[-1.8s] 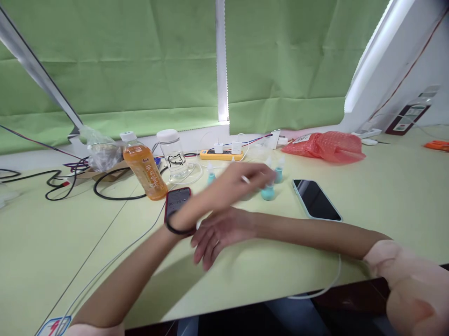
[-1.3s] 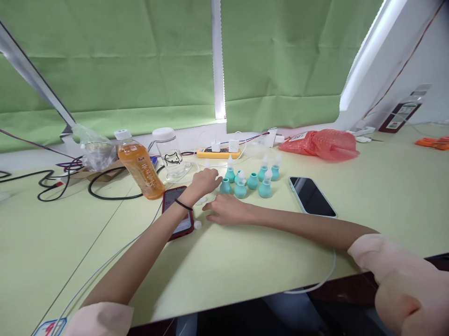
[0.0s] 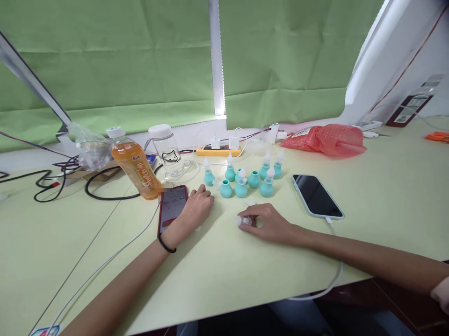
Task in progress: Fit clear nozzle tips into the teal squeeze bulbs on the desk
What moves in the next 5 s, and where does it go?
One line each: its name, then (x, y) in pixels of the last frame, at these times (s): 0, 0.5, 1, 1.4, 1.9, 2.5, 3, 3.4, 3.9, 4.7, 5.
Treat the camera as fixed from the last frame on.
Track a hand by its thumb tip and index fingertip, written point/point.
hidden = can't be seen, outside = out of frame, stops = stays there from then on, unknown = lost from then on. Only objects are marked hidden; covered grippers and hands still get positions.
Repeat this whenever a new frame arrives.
teal squeeze bulb: (226, 189) (226, 189) (226, 189) (226, 189) (226, 189) (226, 189) (226, 189) (226, 189) (224, 191) (253, 207) (252, 217)
clear nozzle chamber: (243, 220) (243, 224) (244, 224) (244, 222) (244, 221) (245, 226) (242, 231) (239, 225) (239, 223) (238, 215) (232, 218)
left hand: (211, 201)/(211, 206) (240, 219)/(240, 218) (243, 222)/(247, 221) (240, 223)/(249, 217) (237, 226)/(248, 218) (246, 226)/(246, 220) (248, 234)/(246, 228) (246, 232)/(240, 228) (246, 234)/(242, 220) (240, 215)/(244, 223) (231, 205)/(228, 214)
right hand: (242, 227)/(238, 220) (243, 228)/(240, 225) (243, 229)/(241, 226) (242, 226)/(242, 224) (242, 225)/(239, 222) (245, 231)/(242, 225) (245, 235)/(239, 227) (249, 239)/(240, 215) (226, 186)/(225, 184) (254, 214)/(248, 203) (247, 224)/(240, 212)

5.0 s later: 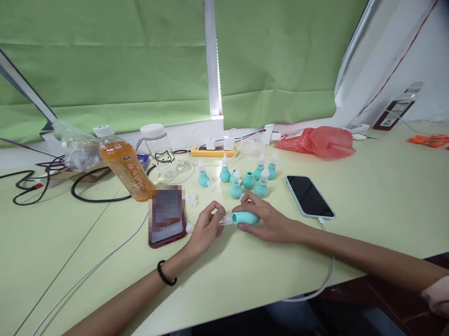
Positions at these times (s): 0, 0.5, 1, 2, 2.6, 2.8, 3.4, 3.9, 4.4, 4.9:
teal squeeze bulb: (246, 218) (241, 228) (232, 225) (244, 220) (246, 225) (247, 216) (247, 226) stops
clear nozzle chamber: (227, 219) (224, 225) (216, 225) (233, 218) (234, 223) (233, 212) (228, 226) (229, 225) (230, 228) (229, 228)
white cone nozzle tip: (192, 202) (192, 202) (192, 202) (192, 202) (195, 196) (205, 199) (215, 224) (219, 225) stops
left hand: (225, 207)/(222, 216) (227, 211)/(218, 221) (215, 211)/(212, 222) (183, 197)/(198, 191) (197, 197)/(204, 189) (207, 202)/(209, 193) (217, 225)/(224, 217) (217, 225)/(224, 217) (221, 228)/(226, 219) (221, 229)/(227, 221)
right hand: (241, 226)/(234, 214) (235, 232)/(231, 225) (222, 240)/(226, 230) (232, 225)/(232, 221) (232, 230)/(232, 226) (233, 221)/(231, 216) (234, 234)/(231, 222) (235, 234)/(232, 226) (234, 237)/(231, 224) (232, 237)/(230, 226)

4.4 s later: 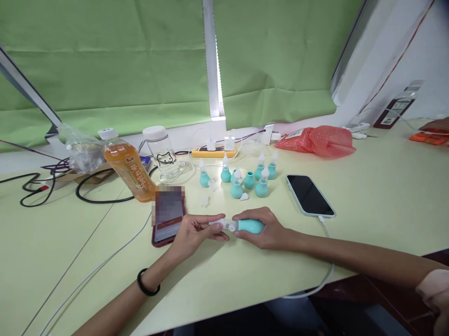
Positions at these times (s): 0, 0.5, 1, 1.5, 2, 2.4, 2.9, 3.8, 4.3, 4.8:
teal squeeze bulb: (251, 226) (249, 224) (217, 195) (202, 179) (191, 174) (204, 197) stops
clear nozzle chamber: (232, 226) (231, 226) (208, 182) (196, 170) (189, 164) (202, 185) stops
white cone nozzle tip: (222, 225) (221, 225) (200, 173) (192, 161) (188, 157) (201, 176) (199, 181) stops
clear nozzle chamber: hidden hidden (212, 184) (212, 184) (212, 184) hidden hidden (222, 155) (232, 217) (236, 224)
left hand: (223, 226)/(228, 218) (223, 227)/(228, 219) (210, 179)/(208, 183) (198, 164)/(194, 170) (191, 160)/(187, 165) (206, 177)/(202, 180) (208, 180)/(214, 178) (225, 162)/(215, 167) (231, 204)/(223, 231) (199, 225)/(201, 214)
right hand: (235, 235)/(232, 223) (233, 235)/(231, 224) (249, 196)/(246, 192) (245, 201)/(243, 200) (242, 208)/(239, 208) (241, 209)/(240, 210) (242, 210)/(241, 211) (248, 202)/(249, 194) (240, 226)/(234, 212) (240, 230)/(236, 221)

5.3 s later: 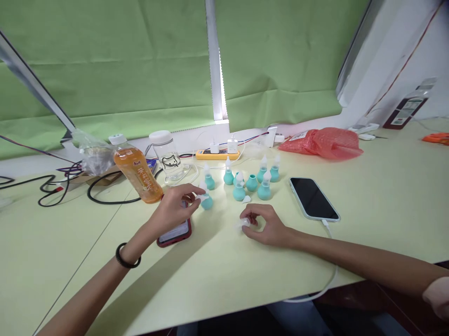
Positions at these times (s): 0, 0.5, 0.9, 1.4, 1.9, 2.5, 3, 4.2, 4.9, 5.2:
clear nozzle chamber: (243, 223) (238, 221) (233, 214) (233, 214) (233, 214) (234, 218) hidden (245, 226) (247, 228) (246, 230)
white cone nozzle tip: (202, 198) (219, 222) stops
left hand: (200, 201)/(206, 197) (208, 209)/(214, 206) (178, 184)/(181, 182) (194, 186)/(200, 180) (195, 182)/(200, 182) (218, 169)/(219, 170) (201, 146)/(199, 146) (239, 230)/(241, 222) (236, 240)/(247, 225) (242, 239)/(248, 227)
right hand: (245, 228)/(243, 224) (244, 228)/(241, 216) (244, 223)/(241, 210) (245, 221)/(243, 213) (243, 219)/(239, 209) (241, 225)/(239, 217) (248, 218)/(235, 218) (242, 236)/(239, 217) (244, 237)/(244, 218) (244, 239)/(248, 226)

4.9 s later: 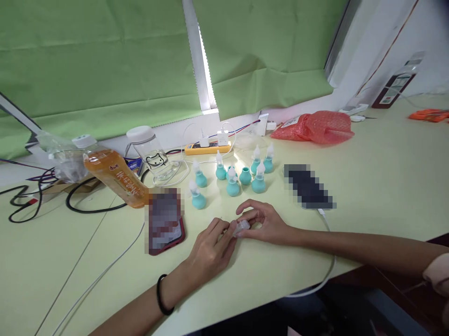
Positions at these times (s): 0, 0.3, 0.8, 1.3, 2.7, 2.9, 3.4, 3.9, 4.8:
teal squeeze bulb: (246, 175) (246, 175) (246, 175) (246, 175) (246, 175) (246, 175) (246, 175) (242, 170) (245, 219)
clear nozzle chamber: (242, 227) (242, 230) (247, 249) (245, 243) (243, 252) (230, 229) (225, 215) (217, 218) (224, 221)
white cone nozzle tip: (214, 222) (214, 222) (214, 222) (214, 222) (212, 221) (217, 219) (230, 212) (230, 212) hidden
left hand: (232, 241)/(242, 225) (238, 242)/(243, 228) (245, 244)/(237, 239) (246, 245)/(242, 238) (249, 261)/(246, 251) (235, 235)/(228, 230) (222, 218)/(223, 213) (221, 222)/(216, 218) (225, 225)/(227, 220)
right hand: (240, 238)/(239, 217) (240, 241)/(243, 227) (247, 258)/(244, 252) (247, 250)/(244, 241) (218, 227)/(213, 219) (225, 222)/(223, 220) (242, 165)/(238, 156) (246, 169)/(243, 161) (240, 228)/(238, 217)

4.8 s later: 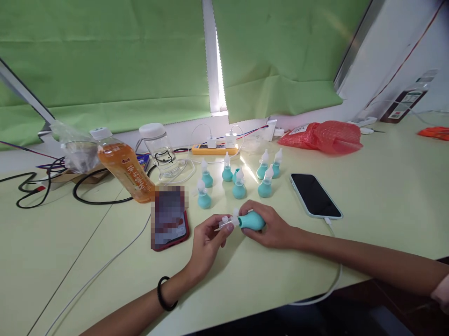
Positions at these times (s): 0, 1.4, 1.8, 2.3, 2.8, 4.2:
teal squeeze bulb: (252, 221) (270, 195) (263, 213) (257, 221) (257, 225) (251, 163)
clear nozzle chamber: (231, 221) (254, 189) (247, 208) (239, 215) (240, 221) (246, 154)
white cone nozzle tip: hidden (240, 212) (229, 211) (229, 212) (231, 218) (243, 147)
left hand: (233, 225)/(234, 221) (237, 219)/(243, 204) (233, 213)/(233, 206) (230, 215)/(232, 207) (233, 222)/(236, 216) (194, 189)/(198, 185)
right hand: (246, 230)/(245, 219) (253, 202)/(256, 198) (251, 217)/(251, 214) (246, 226)/(243, 218) (246, 233)/(248, 229) (248, 159)/(244, 154)

